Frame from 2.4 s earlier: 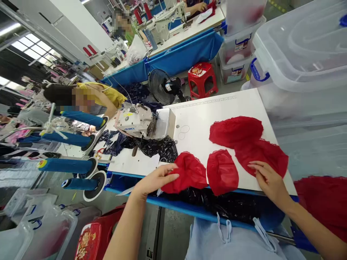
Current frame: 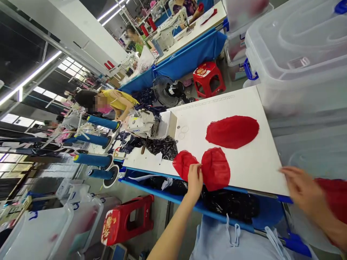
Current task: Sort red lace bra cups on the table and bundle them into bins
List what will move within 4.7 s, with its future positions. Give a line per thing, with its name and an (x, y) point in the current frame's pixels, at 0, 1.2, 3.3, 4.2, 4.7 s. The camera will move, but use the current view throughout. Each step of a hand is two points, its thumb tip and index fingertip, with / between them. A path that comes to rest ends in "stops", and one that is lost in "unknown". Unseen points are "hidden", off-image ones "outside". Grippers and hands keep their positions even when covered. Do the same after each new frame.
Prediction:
red lace bra cup: (216, 168) (232, 171) hidden hidden hidden
red lace bra cup: (184, 163) (193, 172) hidden hidden hidden
red lace bra cup: hidden hidden (235, 128) (201, 153) (203, 163)
left hand: (201, 169)/(205, 164) (189, 168)/(195, 161) (232, 125)/(234, 122) (188, 147)/(192, 147) (197, 165)/(202, 157)
right hand: (270, 177)/(261, 173) (236, 168)/(230, 161) outside (226, 127)/(225, 126) (237, 122)/(237, 122)

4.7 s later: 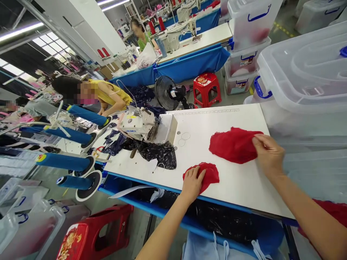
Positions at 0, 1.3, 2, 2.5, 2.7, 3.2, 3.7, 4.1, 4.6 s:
red lace bra cup: (241, 144) (253, 180) outside outside outside outside hidden hidden hidden
red lace bra cup: hidden hidden hidden hidden hidden (245, 143) (235, 174) (216, 186) (199, 177)
left hand: (198, 178)/(205, 169) (210, 173)/(212, 172) outside outside (330, 223)/(328, 203) (240, 132)/(242, 135) (236, 175)/(227, 176) (210, 196)/(213, 193) (198, 171)/(201, 166)
right hand: (253, 137)/(251, 137) (224, 177)/(223, 175) outside outside outside (335, 191)/(326, 184) (250, 165)/(239, 164) (228, 182)/(236, 184) (217, 141)/(218, 141)

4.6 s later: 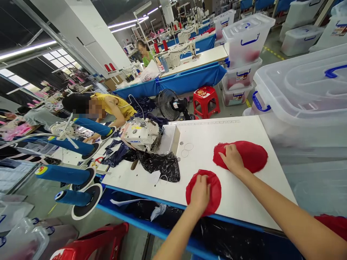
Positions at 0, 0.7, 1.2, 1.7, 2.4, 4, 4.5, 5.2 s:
red lace bra cup: (241, 156) (241, 156) (287, 176) (261, 196) (263, 196) outside outside hidden
left hand: (204, 185)/(206, 179) (213, 195)/(218, 185) (247, 180)/(234, 158) (219, 179)/(221, 174) (223, 207)/(223, 189) outside (321, 224)/(328, 211) (253, 164)/(255, 167)
right hand: (222, 152)/(223, 152) (250, 148)/(249, 149) (302, 163)/(286, 157) (290, 195)/(290, 188) (239, 198)/(231, 184) outside outside (323, 208)/(307, 196)

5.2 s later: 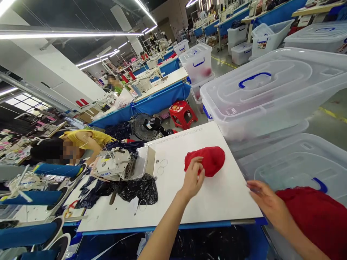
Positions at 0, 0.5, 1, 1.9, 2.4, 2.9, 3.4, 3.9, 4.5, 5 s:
red lace bra cup: (203, 161) (210, 218) (192, 218) (186, 210) (176, 209) (174, 208) (181, 206) (204, 219) (242, 241) (235, 245)
red lace bra cup: hidden hidden hidden (204, 163) (210, 160) (220, 192) (222, 198) (217, 226) (283, 223) (302, 236)
left hand: (202, 169)/(203, 172) (199, 216)/(207, 212) (188, 220)/(190, 215) (194, 206)/(192, 192) (190, 208)/(186, 198) (185, 200)/(187, 192) (181, 191)/(182, 184) outside (237, 234)/(239, 235) (233, 239)/(234, 237)
right hand: (251, 191)/(247, 184) (204, 215)/(204, 213) (190, 214)/(194, 217) (188, 166)/(189, 167) (207, 157)/(213, 157) (233, 184)/(234, 181) (196, 205)/(194, 203) (214, 199)/(215, 199) (323, 213)/(309, 210) (316, 227)/(311, 221)

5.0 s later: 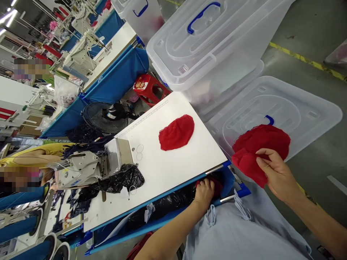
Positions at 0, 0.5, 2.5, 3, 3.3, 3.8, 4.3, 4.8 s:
red lace bra cup: (250, 166) (224, 177) hidden hidden hidden hidden hidden hidden
red lace bra cup: hidden hidden (168, 130) (148, 174) (153, 185) (154, 188) (158, 185) (161, 183)
red lace bra cup: hidden hidden hidden hidden (172, 138) (164, 137) (194, 164) (199, 161)
left hand: (209, 186)/(210, 184) (220, 182)/(225, 185) (161, 129)/(164, 131) (124, 176)/(128, 175) (163, 181)/(163, 172) (157, 174)/(158, 168) (173, 165)/(174, 160) (162, 171)/(164, 169)
right hand: (256, 158)/(255, 154) (229, 179)/(223, 179) (238, 136)/(237, 134) (164, 156)/(166, 153) (159, 142)/(162, 142) (163, 131)/(165, 130) (204, 150)/(205, 147) (186, 171)/(181, 168)

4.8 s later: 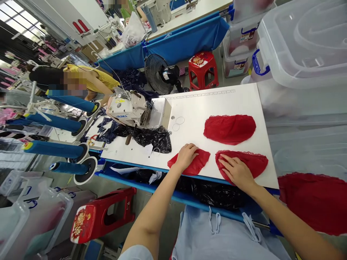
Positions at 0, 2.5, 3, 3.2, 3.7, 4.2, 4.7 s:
red lace bra cup: (242, 165) (314, 237) (333, 203) (333, 203) hidden hidden hidden
red lace bra cup: hidden (230, 126) (230, 126) (230, 126) (230, 126) (226, 138) (226, 160)
left hand: (197, 152)/(199, 151) (318, 259)/(277, 229) (283, 171)/(292, 164) (233, 127)/(236, 124) (219, 124)/(222, 127) (215, 143)/(217, 138) (219, 154)/(213, 158)
right hand: (224, 166)/(217, 160) outside/(335, 210) outside unknown

